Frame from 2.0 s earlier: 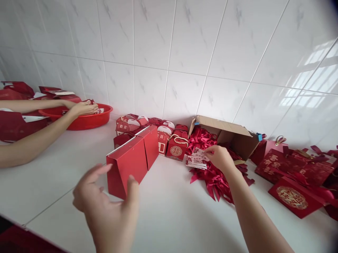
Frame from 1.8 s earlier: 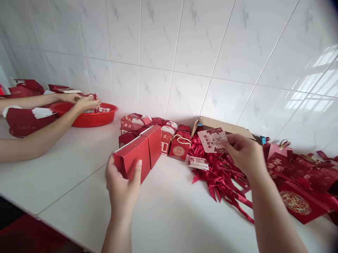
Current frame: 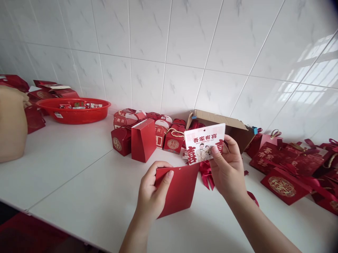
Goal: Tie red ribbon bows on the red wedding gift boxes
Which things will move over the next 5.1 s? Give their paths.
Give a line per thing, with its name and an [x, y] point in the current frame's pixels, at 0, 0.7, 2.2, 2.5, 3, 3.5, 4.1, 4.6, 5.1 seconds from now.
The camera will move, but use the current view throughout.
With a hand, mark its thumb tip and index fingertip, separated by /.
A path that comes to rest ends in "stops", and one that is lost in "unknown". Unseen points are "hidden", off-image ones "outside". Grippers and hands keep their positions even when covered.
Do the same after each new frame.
white illustrated wedding card: [205, 143] [203, 148] [179, 181] stops
left hand: [173, 169]/[171, 172] [173, 170]/[171, 172] [175, 173]/[170, 170] [175, 172]/[169, 167] [180, 168]/[169, 167] [183, 166]/[168, 166] [184, 166]/[166, 165] [181, 168]/[164, 164] [183, 169]/[164, 164]
right hand: [215, 146]/[221, 137] [212, 149]/[215, 143] [185, 172]/[186, 173] stops

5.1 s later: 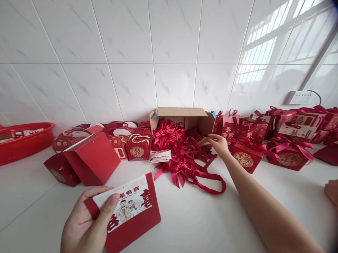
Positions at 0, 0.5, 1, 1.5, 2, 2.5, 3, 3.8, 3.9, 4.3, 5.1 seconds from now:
plain red gift box: [129, 214] [129, 215] [124, 225] [115, 235] [121, 234] [120, 239] [120, 239] [138, 226] [137, 225] outside outside
white illustrated wedding card: [127, 203] [125, 204] [122, 208] [115, 216] [123, 215] [119, 220] [122, 219] [140, 207] [138, 207] outside outside
gold handle strap: [203, 141] [203, 139] [183, 126] hidden [107, 249] hidden hidden [114, 215] [103, 220] outside hidden
left hand: [121, 192]/[107, 191] [119, 192]/[107, 193] [115, 196]/[108, 196] [105, 203]/[103, 201] [116, 203]/[113, 203] [120, 206]/[119, 206] [121, 207]/[121, 208] [129, 211]/[114, 195] [117, 215]/[109, 217] outside outside
right hand: [207, 139]/[207, 137] [205, 134]/[208, 135] [196, 125]/[200, 123] [181, 160]/[187, 161] [152, 201]/[130, 225] [146, 195]/[125, 210] [139, 199]/[122, 207] [138, 196]/[154, 191] [140, 193]/[155, 189] outside outside

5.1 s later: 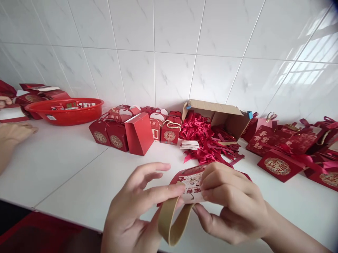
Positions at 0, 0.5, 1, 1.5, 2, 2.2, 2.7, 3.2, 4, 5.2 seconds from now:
plain red gift box: [185, 184] [188, 181] [189, 180] [184, 202] [185, 196] [185, 196] [186, 205] [185, 208] [188, 208] [322, 141]
white illustrated wedding card: [192, 188] [194, 185] [192, 181] [191, 195] [193, 191] [192, 189] [186, 197] [186, 198] [190, 197] outside
gold handle strap: [173, 222] [178, 210] [180, 212] [174, 203] [173, 200] [174, 197] [171, 174] [173, 173] [178, 173] outside
left hand: [177, 197]/[186, 195] [186, 188]/[190, 182] [191, 193]/[197, 193] [181, 192]/[188, 188] [185, 187]/[186, 182] [181, 184]/[184, 182] [177, 178]/[180, 185] [178, 179]/[181, 184] [187, 180]/[186, 173] [188, 173]/[176, 153]
right hand: [199, 204]/[203, 211] [199, 197]/[202, 205] [200, 196]/[202, 204] [192, 192]/[187, 188] [192, 193]/[188, 190] [191, 191]/[189, 189] [183, 187]/[189, 187] [185, 187]/[185, 184] [191, 187]/[193, 183] [334, 138]/outside

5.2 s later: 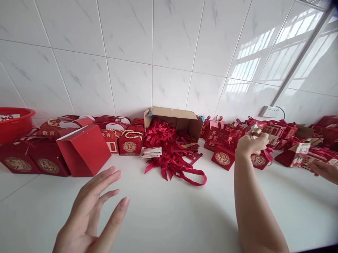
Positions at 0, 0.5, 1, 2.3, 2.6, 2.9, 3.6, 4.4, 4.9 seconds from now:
plain red gift box: [242, 138] [236, 138] [238, 138] [235, 149] stops
white illustrated wedding card: [254, 131] [244, 133] hidden [240, 144] stops
gold handle strap: [256, 131] [254, 134] [245, 129] [242, 132] stops
plain red gift box: [84, 151] [84, 151] [84, 151] [86, 151] [95, 156] [129, 187] [133, 193] stops
white illustrated wedding card: hidden hidden [151, 151] [155, 147] [149, 147] [128, 158] hidden [60, 177] [68, 182]
left hand: [125, 195]/[115, 175] [123, 194]/[115, 177] [121, 194]/[114, 178] [91, 147]/[43, 138] [83, 150]/[58, 138] [112, 169]/[112, 165] [109, 180]/[114, 173] [110, 180]/[108, 169] [110, 179]/[110, 165]
right hand: [249, 135]/[252, 134] [248, 134]/[251, 135] [239, 135]/[242, 130] [163, 155]/[160, 150] [164, 146]/[170, 148] [157, 150]/[163, 131] [158, 155]/[163, 150] [150, 159]/[148, 158] [149, 159]/[146, 153]

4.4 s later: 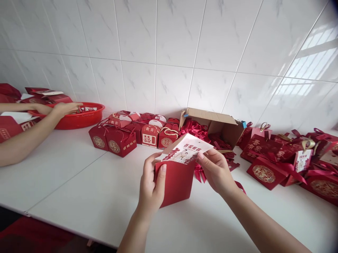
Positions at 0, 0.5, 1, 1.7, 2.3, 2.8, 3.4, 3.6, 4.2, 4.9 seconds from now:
white illustrated wedding card: [185, 150] [185, 155] [178, 175] [182, 175] [184, 175] [185, 175] [190, 174] [193, 174] [193, 172] [194, 170]
left hand: [164, 164]/[161, 155] [164, 164]/[162, 152] [169, 166]/[168, 160] [172, 167]/[169, 162] [173, 166]/[169, 167] [174, 165]/[169, 165] [175, 165]/[167, 160] [178, 166]/[171, 162] [179, 165]/[170, 166] [180, 164]/[171, 165]
right hand: [199, 154]/[196, 152] [197, 153]/[193, 148] [185, 167]/[181, 159] [186, 163]/[184, 162] [186, 163]/[186, 164] [187, 163]/[185, 163] [186, 163]/[186, 163] [186, 163]/[185, 163] [231, 141]/[226, 139] [234, 151]/[235, 149]

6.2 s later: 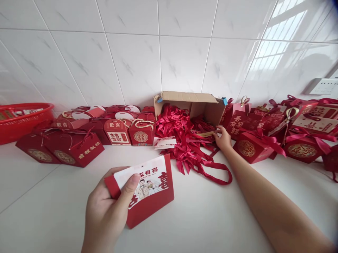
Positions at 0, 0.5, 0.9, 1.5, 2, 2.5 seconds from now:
plain red gift box: [145, 192] [144, 197] [140, 204] [142, 230] hidden hidden
white illustrated wedding card: [144, 181] [144, 183] [141, 188] [145, 215] hidden hidden
gold handle strap: [208, 134] [210, 125] hidden hidden hidden hidden
left hand: [140, 171]/[133, 171] [139, 175]/[135, 179] [135, 179]/[134, 181] [136, 201]/[136, 202] unknown
right hand: [215, 133]/[216, 127] [225, 116]/[227, 117] [225, 96]/[228, 93] [189, 122]/[191, 111] [143, 206]/[134, 212] unknown

